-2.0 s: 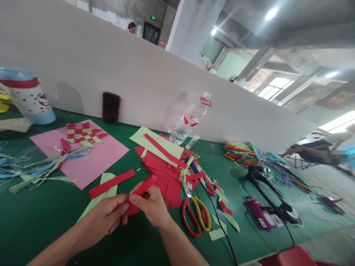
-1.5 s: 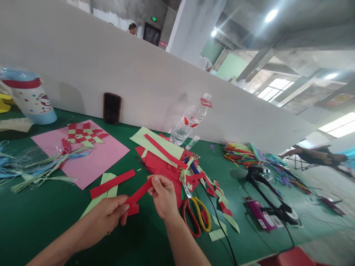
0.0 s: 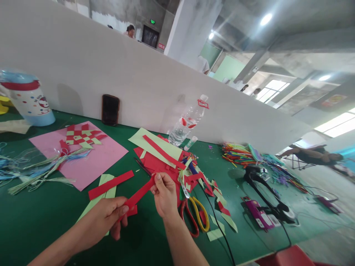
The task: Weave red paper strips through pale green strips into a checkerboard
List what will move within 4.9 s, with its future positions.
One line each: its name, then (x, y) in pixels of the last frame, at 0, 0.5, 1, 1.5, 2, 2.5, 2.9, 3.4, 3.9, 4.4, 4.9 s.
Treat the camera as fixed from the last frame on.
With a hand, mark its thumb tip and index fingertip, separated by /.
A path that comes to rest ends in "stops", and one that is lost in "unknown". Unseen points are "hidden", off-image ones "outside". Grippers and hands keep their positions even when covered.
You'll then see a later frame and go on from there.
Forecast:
red paper strip: (139, 195) (139, 198) (123, 204) (85, 211) (91, 220) (120, 254) (110, 256) (106, 255) (98, 238) outside (124, 241)
left hand: (133, 202)/(124, 223) (135, 219)/(135, 213) (125, 214)/(120, 225) (91, 229)/(92, 227) (93, 231)/(101, 221) (93, 239)/(109, 221) (105, 238)/(113, 234) (101, 227)/(100, 235) (81, 212)/(84, 210) (113, 241)/(110, 252) (122, 251)/(124, 253)
right hand: (156, 173)/(153, 176) (157, 172)/(152, 175) (166, 184)/(161, 180) (191, 213)/(191, 201) (191, 211)/(192, 199) (108, 262)/(111, 262) outside outside (107, 264)/outside (112, 237)/(111, 235) (139, 204)/(139, 211)

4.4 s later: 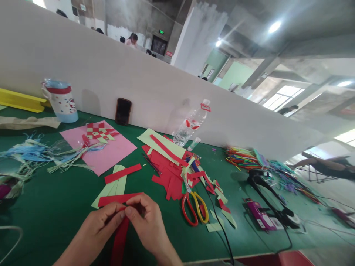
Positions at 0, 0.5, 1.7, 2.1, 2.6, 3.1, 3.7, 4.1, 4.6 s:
red paper strip: (120, 238) (135, 215) (137, 207) (124, 188) (141, 196) (138, 200) stops
red paper strip: (123, 174) (123, 174) (123, 174) (123, 174) (123, 174) (123, 174) (129, 171) (130, 167) (125, 168)
scissors with red and yellow handles: (191, 198) (191, 198) (191, 198) (190, 197) (191, 197) (199, 204) (214, 215) (195, 204) (151, 192)
left hand: (127, 211)/(124, 221) (135, 219)/(135, 224) (137, 222)/(130, 230) (124, 202)/(122, 206) (121, 191)/(126, 187) (117, 172)/(122, 169) (131, 171)/(131, 165) (136, 166)/(134, 165) (127, 162)/(125, 161)
right hand: (128, 207)/(126, 207) (148, 185)/(148, 192) (170, 190)/(167, 189) (195, 210)/(194, 203) (194, 205)/(196, 197) (200, 210)/(203, 200) (215, 234)/(201, 208) (192, 226)/(184, 201) (135, 198)/(148, 180)

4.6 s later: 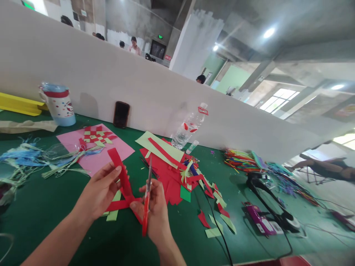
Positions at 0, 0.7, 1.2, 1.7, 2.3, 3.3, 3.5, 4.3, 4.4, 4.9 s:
red paper strip: (121, 173) (117, 178) (106, 172) (105, 174) (105, 177) (110, 177) (112, 177) (142, 184) (146, 184) (152, 185)
scissors with red and yellow handles: (148, 198) (142, 201) (147, 215) (144, 215) (142, 212) (144, 214) (144, 214) (163, 222) (165, 222) (169, 224)
left hand: (123, 166)/(121, 166) (129, 185)/(128, 179) (120, 179)/(117, 176) (122, 183)/(120, 179) (123, 186)/(121, 183) (127, 190)/(126, 184) (128, 190)/(127, 185) (152, 197)/(148, 186) (156, 198)/(151, 186) (162, 200)/(156, 187)
right hand: (131, 204)/(145, 185) (129, 205)/(140, 188) (143, 226)/(144, 201) (138, 227)/(140, 202) (138, 222)/(140, 199) (137, 224)/(141, 201) (138, 222)/(142, 202) (154, 236)/(159, 209) (156, 236)/(162, 209) (158, 236)/(165, 210)

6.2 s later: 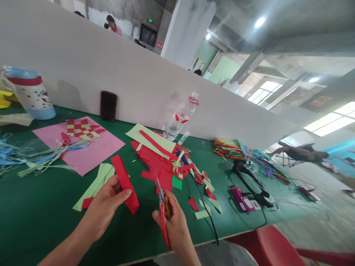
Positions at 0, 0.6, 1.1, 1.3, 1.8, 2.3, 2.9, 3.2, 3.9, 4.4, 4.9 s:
red paper strip: (124, 183) (119, 179) (123, 187) (125, 193) (131, 203) (118, 203) (120, 199) stops
scissors with red and yellow handles: (163, 205) (149, 205) (147, 205) (150, 206) (151, 205) (147, 215) (139, 215) (138, 216) (132, 216) stops
left hand: (133, 186)/(132, 176) (127, 178)/(126, 175) (128, 183)/(128, 179) (118, 172)/(117, 172) (118, 205)/(133, 197) (124, 190)/(126, 187) (123, 189)/(124, 186) (113, 181)/(113, 183) (115, 183)/(114, 186) (118, 184)/(115, 188) (119, 185)/(116, 189)
right hand: (154, 211)/(160, 192) (137, 206)/(144, 194) (135, 206)/(142, 193) (138, 210)/(143, 197) (140, 213)/(144, 198) (133, 220)/(141, 200) (122, 221)/(131, 204) (121, 222)/(129, 207) (116, 235)/(130, 203) (114, 231)/(131, 202) (116, 232)/(132, 205)

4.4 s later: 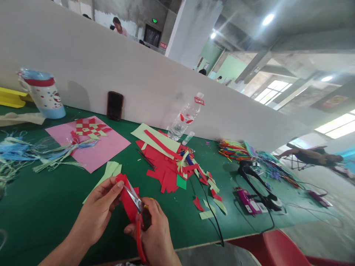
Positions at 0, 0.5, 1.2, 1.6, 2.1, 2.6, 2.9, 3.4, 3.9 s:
red paper strip: (128, 198) (128, 198) (140, 200) (151, 203) (153, 204) (133, 192) (128, 191) (118, 214) (116, 226)
scissors with red and yellow handles: (140, 214) (140, 213) (150, 216) (158, 218) (173, 215) (180, 206) (183, 205) stops
left hand: (127, 181)/(123, 185) (127, 182)/(124, 186) (139, 186)/(137, 189) (149, 189)/(145, 194) (151, 188)/(146, 191) (126, 173)/(126, 172) (118, 172)/(117, 172) (106, 180)/(107, 172) (138, 205)/(129, 213)
right hand: (122, 226)/(138, 200) (123, 227)/(138, 202) (134, 221)/(146, 206) (142, 225)/(154, 210) (163, 219)/(171, 202) (185, 218)/(181, 197) (153, 208)/(152, 190) (141, 211)/(145, 214) (141, 193)/(142, 201)

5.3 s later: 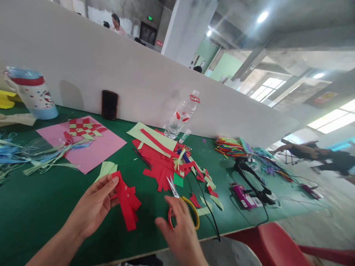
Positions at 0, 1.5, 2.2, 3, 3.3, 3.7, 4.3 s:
red paper strip: (124, 201) (119, 188) (116, 189) (118, 197) (116, 196) (116, 195) (116, 199)
scissors with red and yellow handles: (179, 202) (178, 202) (154, 215) (137, 221) stops
left hand: (121, 179)/(117, 182) (125, 189)/(127, 186) (122, 192)/(124, 190) (123, 201)/(127, 194) (124, 200)/(128, 195) (123, 199)/(127, 194) (123, 202)/(125, 199)
right hand: (160, 217)/(163, 198) (181, 213)/(182, 198) (152, 237)/(154, 198) (130, 251)/(134, 205) (127, 252)/(133, 206) (126, 248)/(133, 206) (123, 253)/(132, 209)

